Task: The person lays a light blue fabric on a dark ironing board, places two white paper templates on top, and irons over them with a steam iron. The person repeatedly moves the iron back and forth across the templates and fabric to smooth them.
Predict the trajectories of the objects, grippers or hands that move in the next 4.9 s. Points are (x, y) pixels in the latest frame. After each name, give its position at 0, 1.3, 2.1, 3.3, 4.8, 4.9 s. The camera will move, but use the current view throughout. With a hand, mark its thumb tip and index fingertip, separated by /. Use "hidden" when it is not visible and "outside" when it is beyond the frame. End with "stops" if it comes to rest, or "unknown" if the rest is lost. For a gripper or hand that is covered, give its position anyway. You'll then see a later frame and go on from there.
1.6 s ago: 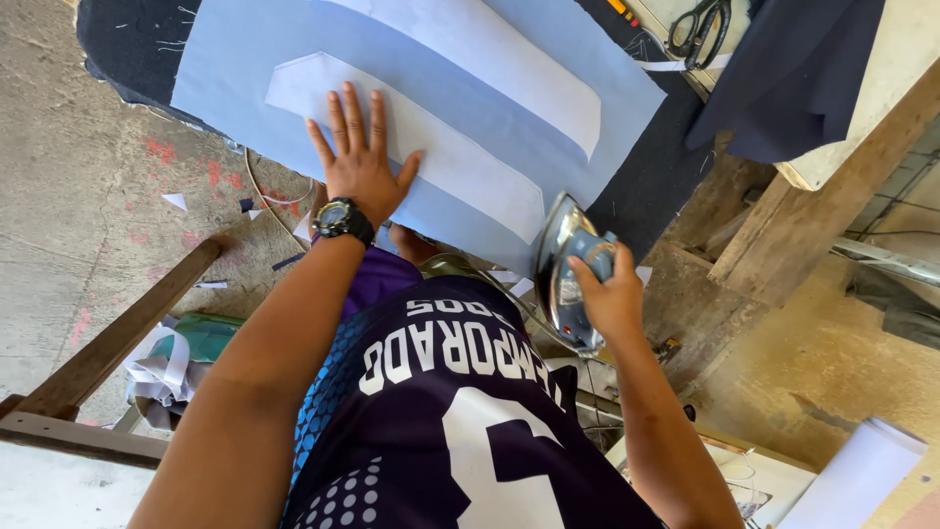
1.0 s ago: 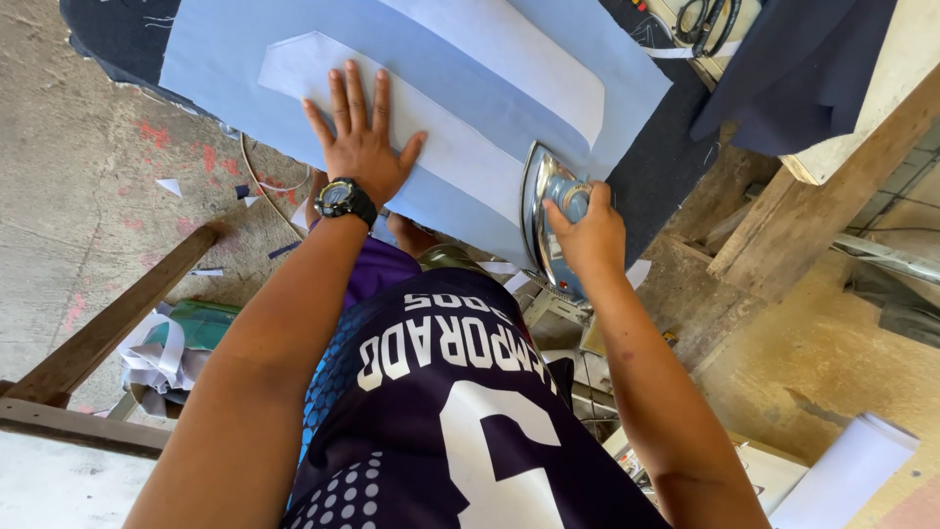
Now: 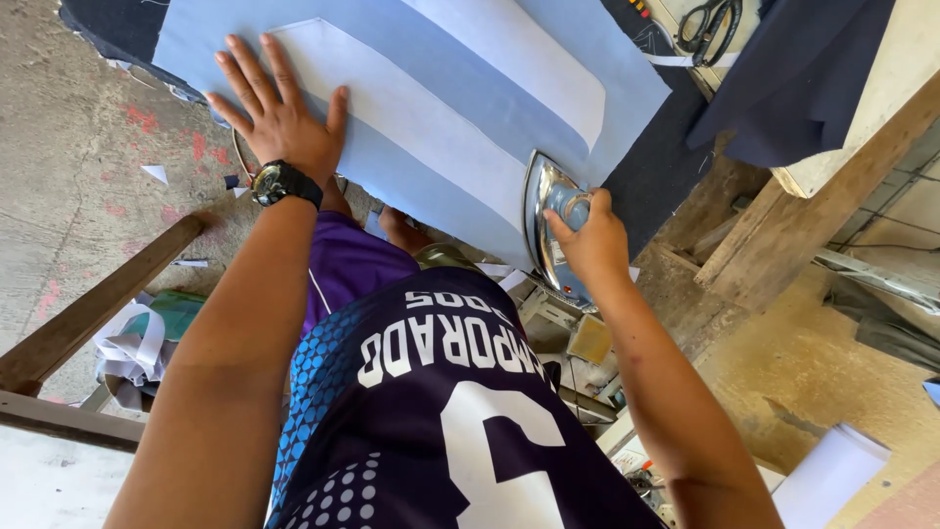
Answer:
steam iron: (558, 228) (492, 189) (345, 100) (307, 87) (304, 39) (329, 66)
left hand: (344, 81)/(261, 37) (297, 73)/(201, 39) (215, 63)/(139, 32) (195, 66)/(139, 26) stops
right hand: (549, 214)/(586, 204) (475, 202)/(508, 162) (326, 112)/(356, 65) (287, 95)/(313, 44) (281, 44)/outside (308, 70)/(340, 22)

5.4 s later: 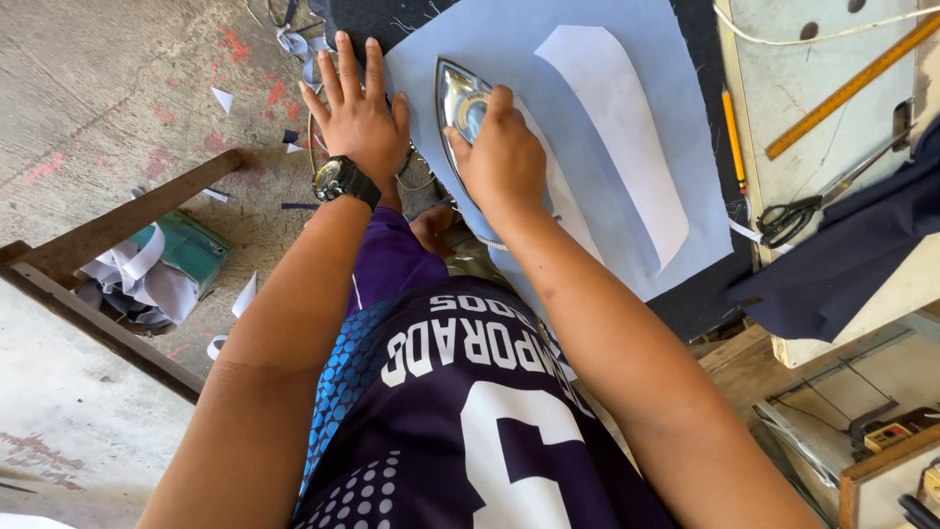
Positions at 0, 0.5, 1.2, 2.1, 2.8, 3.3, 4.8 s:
steam iron: (476, 129) (530, 160) (564, 199) (590, 257) (557, 179) (605, 306) (572, 371)
left hand: (399, 93)/(370, 40) (405, 94)/(371, 40) (517, 147)/(513, 91) (534, 182)/(524, 115) (493, 117)/(473, 33) (517, 108)/(492, 26) (624, 254)/(665, 210)
right hand: (448, 129)/(497, 97) (509, 153)/(556, 135) (545, 195)/(592, 180) (569, 247)/(604, 244) (536, 164)/(576, 170) (620, 285)/(639, 305) (586, 356)/(601, 372)

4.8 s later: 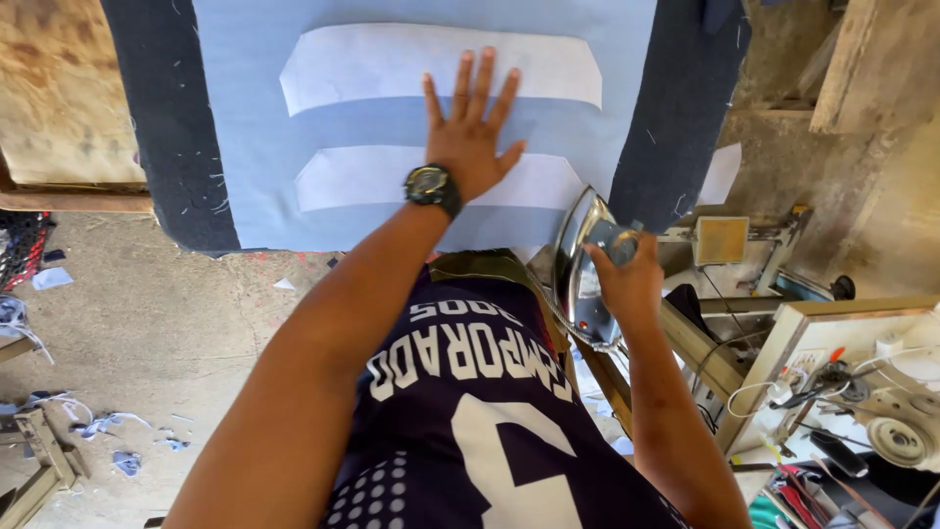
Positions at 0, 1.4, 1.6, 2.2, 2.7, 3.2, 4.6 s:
steam iron: (593, 267) (598, 76) (601, 76) (487, 48) (395, 41) (328, 62) (324, 79)
left hand: (524, 139)/(510, 68) (410, 73)/(364, 27) (354, 56)/(293, 20) (267, 61)/(195, 44) (240, 109)/(165, 105) (225, 153)/(137, 178) (281, 188)/(147, 173)
right hand: (589, 247)/(627, 240) (580, 64)/(627, 35) (583, 72)/(625, 38) (471, 59)/(503, 9) (378, 53)/outside (308, 68)/(326, 12) (309, 86)/(318, 21)

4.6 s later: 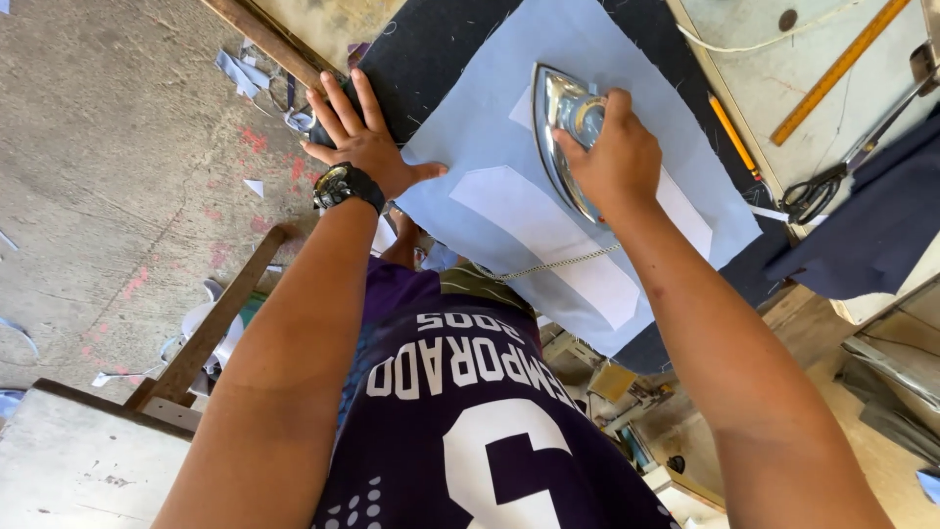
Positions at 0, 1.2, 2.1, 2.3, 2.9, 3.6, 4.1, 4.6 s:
steam iron: (570, 138) (548, 130) (551, 94) (590, 129) (544, 107) (658, 180) (701, 236) (717, 273)
left hand: (445, 171)/(354, 75) (447, 159)/(356, 72) (445, 157)/(355, 73) (446, 158)/(354, 73) (437, 137)/(350, 74) (613, 152)/(605, 96) (623, 155)/(601, 91) (607, 125)/(566, 66)
right hand: (555, 132)/(606, 104) (537, 135)/(580, 92) (534, 85)/(582, 50) (572, 120)/(624, 93) (523, 106)/(571, 70) (644, 172)/(691, 161) (691, 225)/(731, 225) (716, 255)/(753, 261)

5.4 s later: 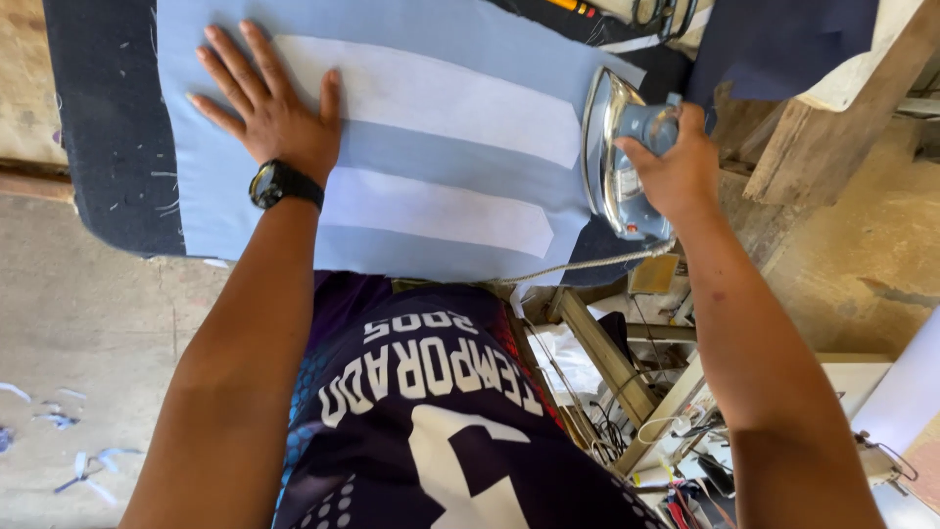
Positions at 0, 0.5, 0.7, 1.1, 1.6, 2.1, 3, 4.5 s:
steam iron: (629, 159) (645, 284) (590, 346) (558, 383) (590, 356) (634, 316) (616, 279) (613, 236)
left hand: (334, 71)/(244, 32) (471, 205)/(471, 175) (567, 247)/(585, 237) (547, 235)/(544, 238) (553, 247)/(584, 240) (545, 261)/(579, 230) (502, 236)/(526, 190) (475, 152)/(458, 95)
right hand: (622, 143)/(668, 126) (658, 267)/(694, 272) (605, 334)/(632, 347) (571, 373)/(592, 389) (598, 346)/(623, 358) (644, 313)/(675, 326) (607, 273)/(642, 273) (608, 219)/(649, 216)

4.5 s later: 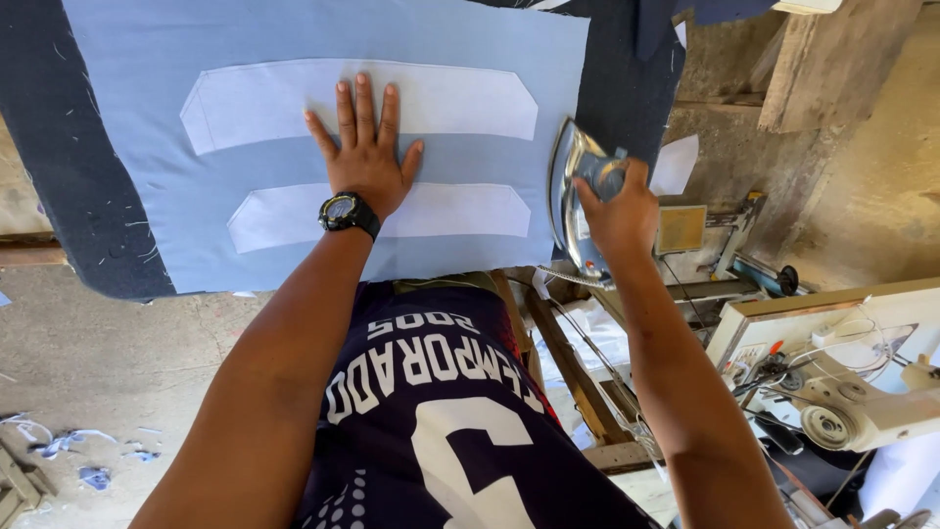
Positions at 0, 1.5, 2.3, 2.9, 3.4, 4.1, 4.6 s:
steam iron: (587, 200) (515, 121) (520, 129) (522, 107) (546, 108) (534, 99) (561, 125)
left hand: (421, 143)/(391, 88) (122, 312)/(158, 332) (48, 298)/(109, 275) (51, 291)/(101, 263) (57, 296)/(98, 263) (52, 291)/(94, 259) (49, 295)/(99, 269)
right hand: (577, 184)/(622, 171) (499, 111)/(539, 45) (504, 117)/(554, 60) (504, 89)/(555, 80) (530, 101)/(578, 84) (516, 87)/(567, 71) (545, 111)/(596, 95)

